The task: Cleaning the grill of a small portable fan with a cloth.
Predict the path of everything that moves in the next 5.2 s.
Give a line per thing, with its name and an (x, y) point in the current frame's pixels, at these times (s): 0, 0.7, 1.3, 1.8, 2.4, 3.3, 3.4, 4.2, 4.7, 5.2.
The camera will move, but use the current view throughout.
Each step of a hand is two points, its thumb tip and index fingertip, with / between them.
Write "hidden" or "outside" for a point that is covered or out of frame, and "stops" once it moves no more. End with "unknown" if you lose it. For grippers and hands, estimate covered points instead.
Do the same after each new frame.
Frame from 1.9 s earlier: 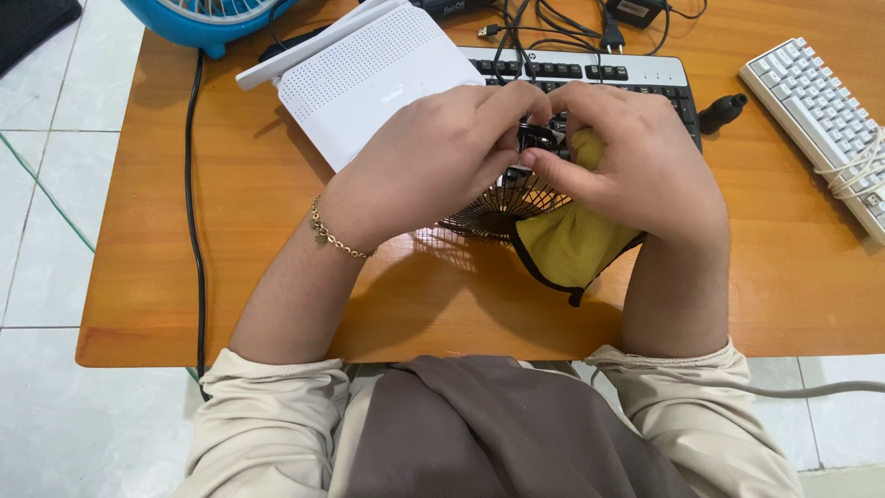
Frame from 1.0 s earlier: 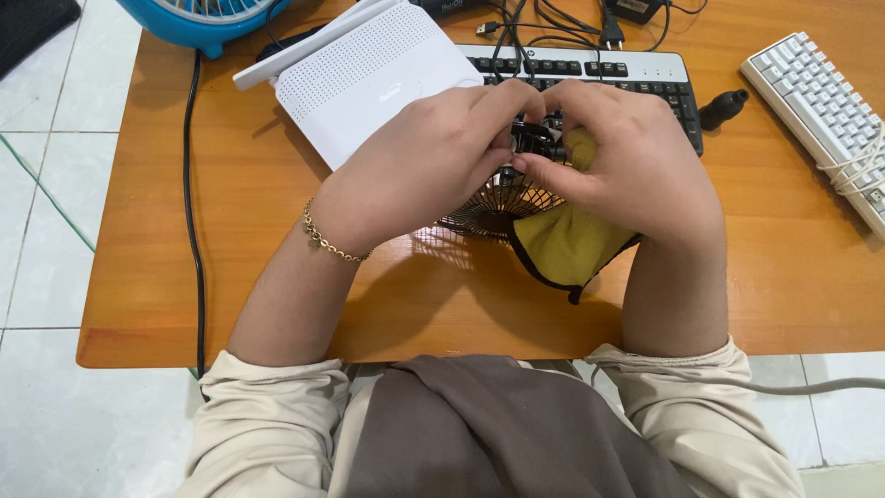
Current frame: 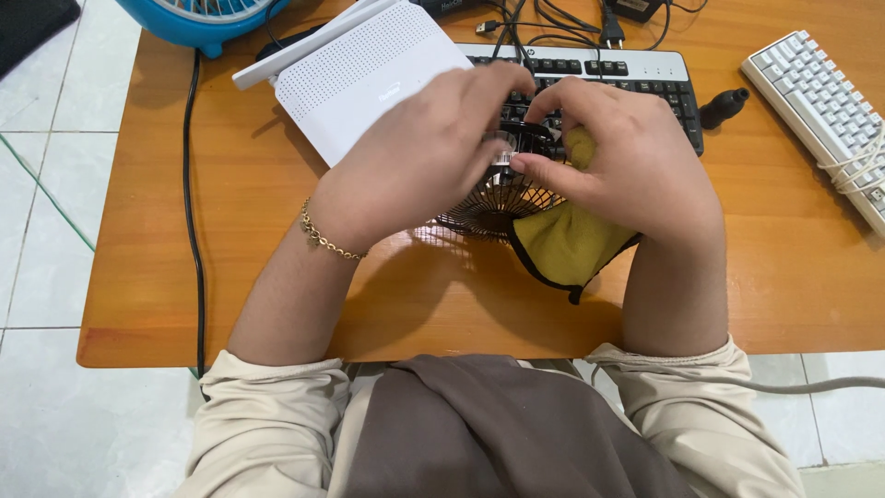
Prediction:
small black wire fan: (494, 191) (493, 185) (497, 186) (496, 188) (492, 188) (500, 188) (502, 189) (519, 190) stops
yellow cloth with black trim: (568, 241) (574, 238) (576, 238) (567, 242) (561, 245) (567, 245) (567, 246) (600, 227) (574, 239) (587, 231)
small white barcode sticker: (503, 158) (514, 159) (516, 160) (512, 157) (507, 158) (516, 151) (517, 153) (556, 134) hidden hidden
left hand: (499, 140)/(519, 86) (496, 165)/(458, 129) (494, 156)/(462, 130) (494, 154)/(463, 133) (493, 139)/(456, 130) (502, 144)/(486, 109) (506, 141)/(495, 113) (516, 146)/(512, 127) (508, 158)/(502, 142) (511, 151)/(508, 144)
right hand: (521, 160)/(543, 107) (534, 149)/(541, 115) (543, 160)/(543, 119) (528, 156)/(544, 114) (523, 155)/(542, 116) (529, 155)/(547, 112) (534, 154)/(544, 113) (575, 138)/(571, 116) (527, 162)/(531, 142) (555, 143)/(561, 121)

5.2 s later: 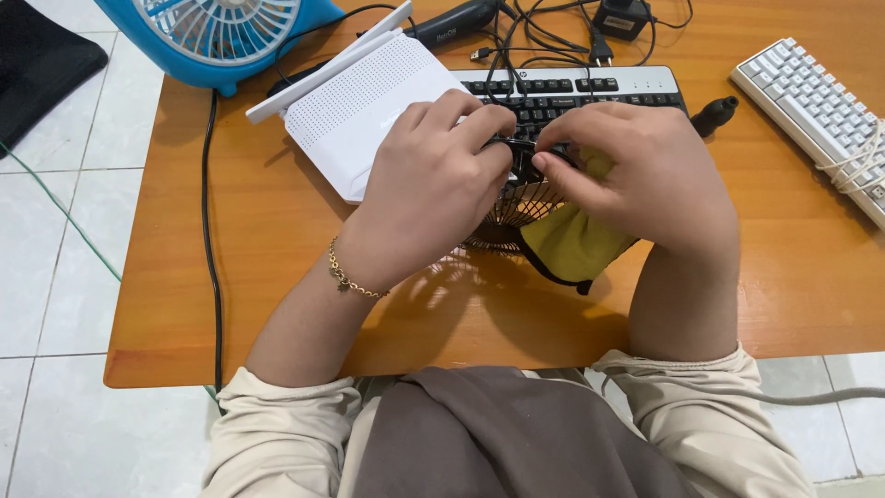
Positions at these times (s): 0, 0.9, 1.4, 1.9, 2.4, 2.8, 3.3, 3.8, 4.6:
small black wire fan: (506, 202) (509, 201) (509, 200) (508, 199) (511, 199) (517, 220) (526, 268) (531, 270) (533, 272)
yellow cloth with black trim: (577, 241) (582, 239) (580, 239) (572, 238) (585, 235) (587, 259) (594, 322) (593, 321) (590, 329)
small white barcode sticker: hidden hidden hidden (533, 145) (538, 146) (540, 178) (540, 271) stops
left hand: (500, 168)/(497, 163) (518, 136)/(512, 131) (514, 146)/(502, 141) (508, 145)/(495, 143) (509, 144)/(499, 139) (510, 182)/(513, 171) (518, 272)/(518, 264) (528, 273)/(522, 259) (537, 283)/(521, 265)
right hand: (541, 160)/(546, 139) (546, 148)/(550, 131) (544, 151)/(546, 129) (537, 146)/(553, 139) (560, 142)/(566, 137) (553, 193)/(565, 179) (560, 289)/(574, 263) (565, 287)/(578, 266) (561, 305)/(572, 277)

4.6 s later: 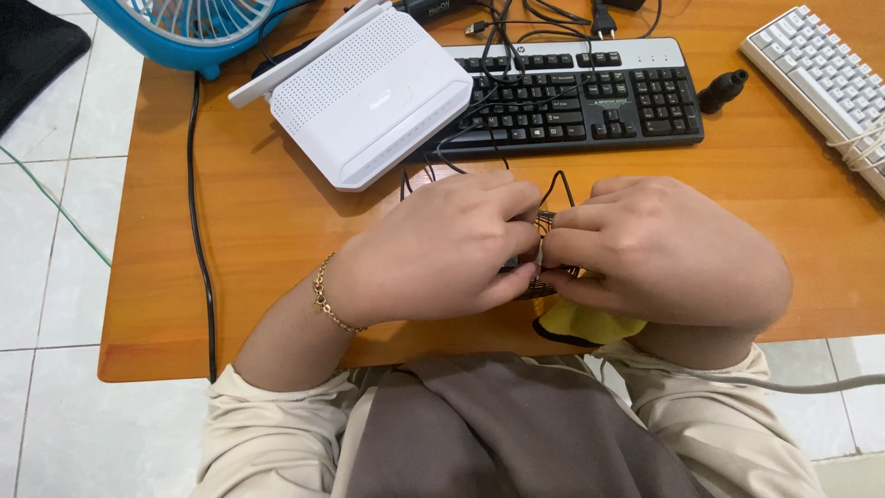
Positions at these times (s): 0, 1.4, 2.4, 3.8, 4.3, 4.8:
small black wire fan: (528, 260) (515, 224) (509, 183) (550, 185) (550, 185) (560, 192)
yellow cloth with black trim: (588, 320) (580, 278) (564, 218) (614, 234) stops
left hand: (532, 272)/(516, 253) (537, 207)/(525, 197) (517, 155)/(509, 111) (529, 158)/(525, 150) (566, 163)/(580, 104) (568, 146)/(571, 111)
right hand: (559, 293)/(570, 264) (552, 229)/(561, 201) (537, 123)/(533, 98) (793, 190)/(791, 166) outside (854, 370)/(842, 349)

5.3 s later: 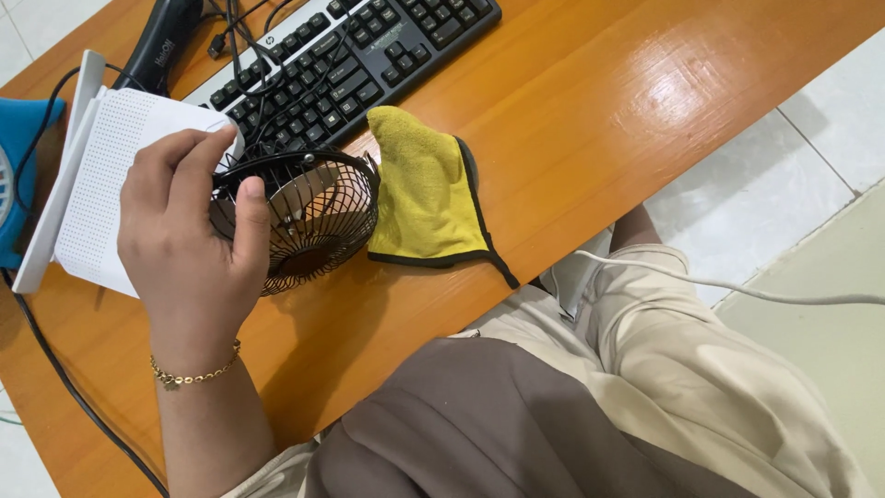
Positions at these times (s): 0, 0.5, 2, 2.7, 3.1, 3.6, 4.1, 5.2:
small black wire fan: (295, 219) (285, 213) (248, 226) (226, 278) (224, 303) (243, 280) (235, 263) (229, 280)
yellow cloth with black trim: (426, 194) (426, 194) (426, 194) (424, 31) (37, 294) (122, 232) (33, 184) (27, 294)
left hand: (249, 182)/(226, 148) (224, 196)/(214, 155) (195, 185)/(181, 175) (120, 203)/(99, 153) (160, 202)/(59, 153) (122, 194)/(82, 154) (113, 190)/(76, 147) (157, 205)/(57, 153)
right hand: (815, 206)/(809, 185) (818, 229)/(826, 211) (659, 40)/(638, 11) (484, 8)/outside (146, 293)/outside (187, 243)/(138, 195) (85, 171)/(21, 96) (85, 294)/(8, 243)

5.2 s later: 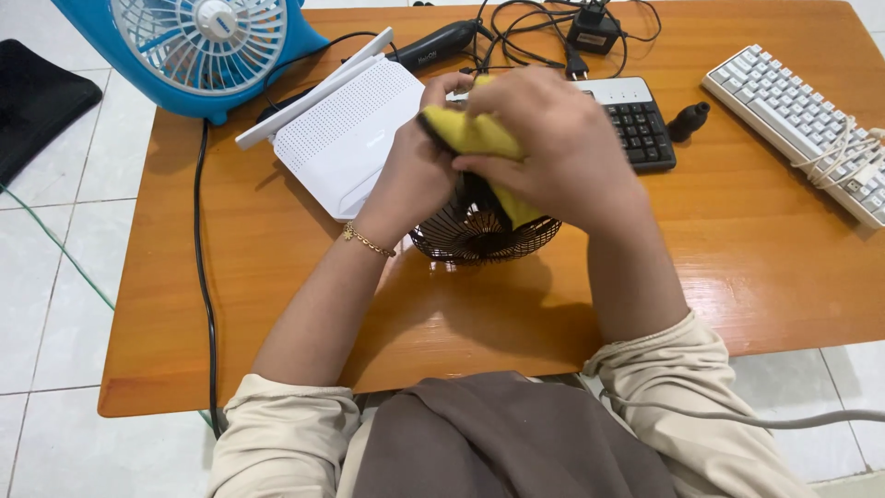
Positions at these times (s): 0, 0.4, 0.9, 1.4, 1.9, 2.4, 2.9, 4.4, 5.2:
yellow cloth with black trim: (487, 141) (563, 183) (542, 209) (600, 206) (556, 233) (577, 223) (605, 194) (594, 216) (592, 219)
white router: (351, 131) (351, 131) (351, 131) (351, 131) (351, 131) (351, 131) (351, 131) (351, 131) (372, 131)
small white barcode sticker: hidden hidden hidden hidden hidden hidden (484, 148) (358, 133) hidden
left hand: (482, 141)/(467, 79) (454, 122)/(465, 83) (454, 118)/(467, 80) (451, 117)/(466, 81) (459, 119)/(473, 82) (463, 114)/(469, 73) (476, 146)/(487, 140) (351, 133)/(353, 126) (342, 120)/(338, 111)
right hand: (457, 163)/(475, 109) (515, 174)/(506, 136) (491, 170)/(482, 150) (562, 164)/(553, 134) (506, 191)/(499, 178) (535, 187)/(516, 165) (584, 139)/(568, 104) (578, 157)/(560, 138) (578, 157)/(561, 137)

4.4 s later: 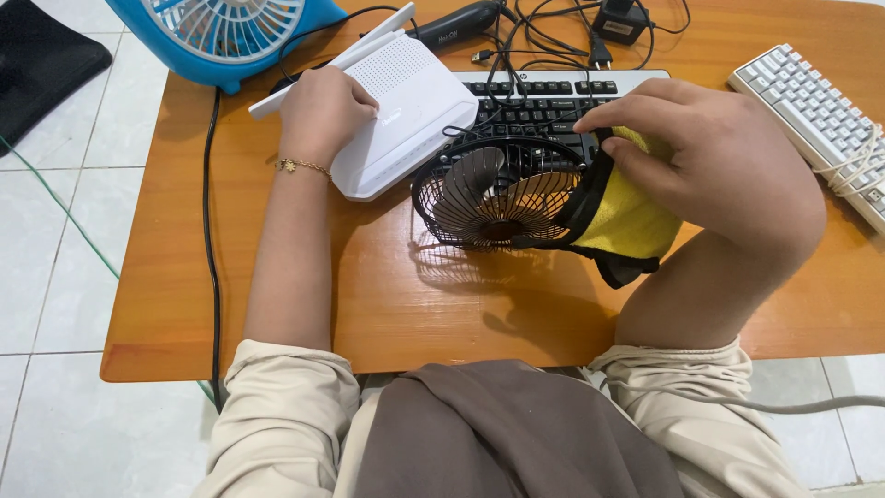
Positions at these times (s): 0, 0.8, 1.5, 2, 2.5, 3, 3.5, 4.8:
yellow cloth with black trim: (625, 208) (623, 211) (625, 210) (626, 212) (627, 213) (626, 211) (595, 197) (600, 239)
white router: (393, 112) (394, 112) (385, 106) (385, 107) (382, 111) (375, 113) stops
small white barcode sticker: (376, 113) hidden hidden hidden hidden hidden (350, 102) (350, 102)
left hand: (369, 112)/(372, 105) (361, 99)/(358, 89) (348, 91)/(337, 77) (343, 92)/(336, 79) (352, 98)/(349, 95) (352, 86)/(352, 79) (504, 207)/(516, 89) (508, 222)/(528, 122)
right hand: (610, 146)/(593, 126) (610, 147)/(594, 125) (613, 146)/(600, 122) (617, 148)/(603, 125) (619, 148)/(605, 125) (617, 148)/(604, 127) (572, 136)/(572, 103) (562, 177)/(572, 164)

